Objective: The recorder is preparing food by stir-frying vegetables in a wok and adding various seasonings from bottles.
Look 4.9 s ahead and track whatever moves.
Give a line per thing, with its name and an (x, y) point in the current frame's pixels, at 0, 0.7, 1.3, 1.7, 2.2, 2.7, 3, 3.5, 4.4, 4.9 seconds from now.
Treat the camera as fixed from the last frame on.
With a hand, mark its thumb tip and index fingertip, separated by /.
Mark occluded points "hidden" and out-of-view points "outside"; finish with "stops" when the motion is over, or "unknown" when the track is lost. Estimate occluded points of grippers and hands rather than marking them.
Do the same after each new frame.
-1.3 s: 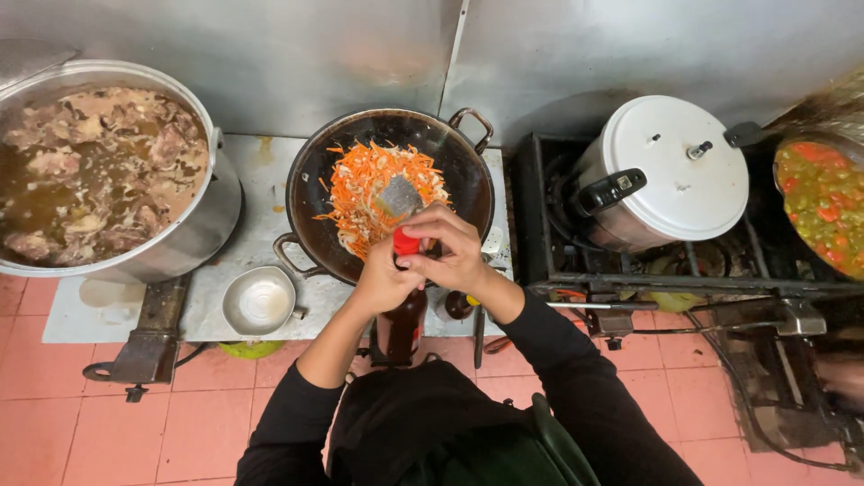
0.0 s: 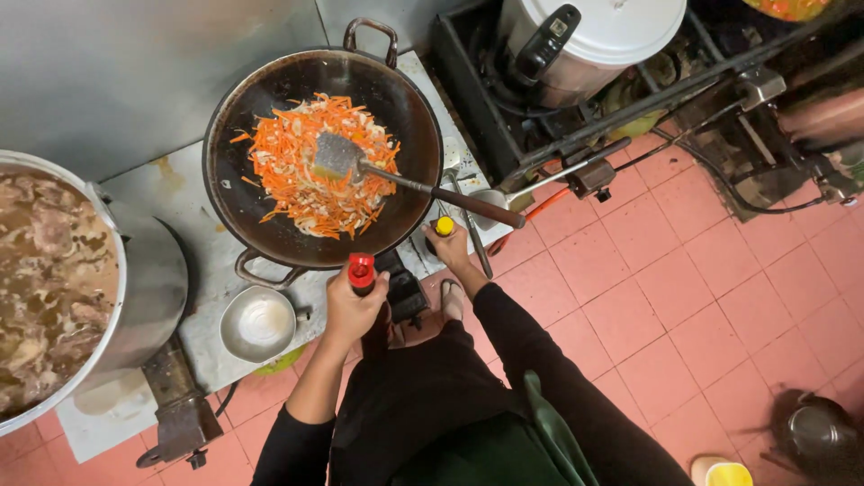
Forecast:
dark sauce bottle with red cap: (367, 300) (474, 303) (736, 379) outside outside outside outside outside outside outside
brown glass bottle with yellow cap: (440, 238) (513, 319) (788, 416) outside outside outside outside outside outside outside
left hand: (384, 277)/(373, 285) (492, 310)/(483, 302) (737, 397)/(734, 388) outside outside outside outside outside outside outside
right hand: (421, 230)/(431, 233) (491, 307)/(492, 278) (773, 386)/(790, 374) outside outside outside outside outside outside outside

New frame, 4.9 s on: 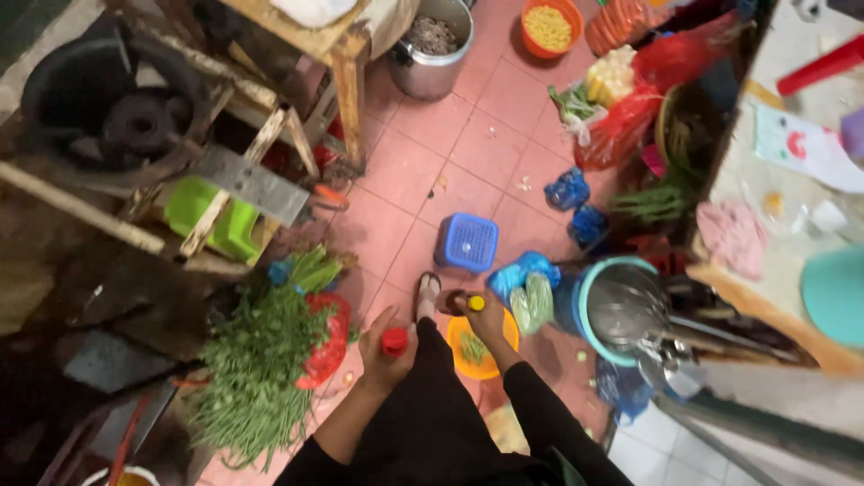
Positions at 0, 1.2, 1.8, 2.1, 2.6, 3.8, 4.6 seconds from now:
dark sauce bottle with red cap: (394, 351) (387, 185) (427, 160) (531, 126) (579, 227) outside outside
brown glass bottle with yellow cap: (463, 304) hidden (368, 123) (368, 123) hidden hidden hidden
left hand: (412, 327)/(396, 309) (399, 187)/(392, 184) (449, 153)/(438, 147) (535, 146)/(533, 137) (596, 259)/(603, 250) outside outside
right hand: (455, 302)/(466, 295) (368, 144)/(363, 142) (444, 124)/(438, 118) (538, 119)/(553, 97) (641, 229)/(663, 228) outside outside

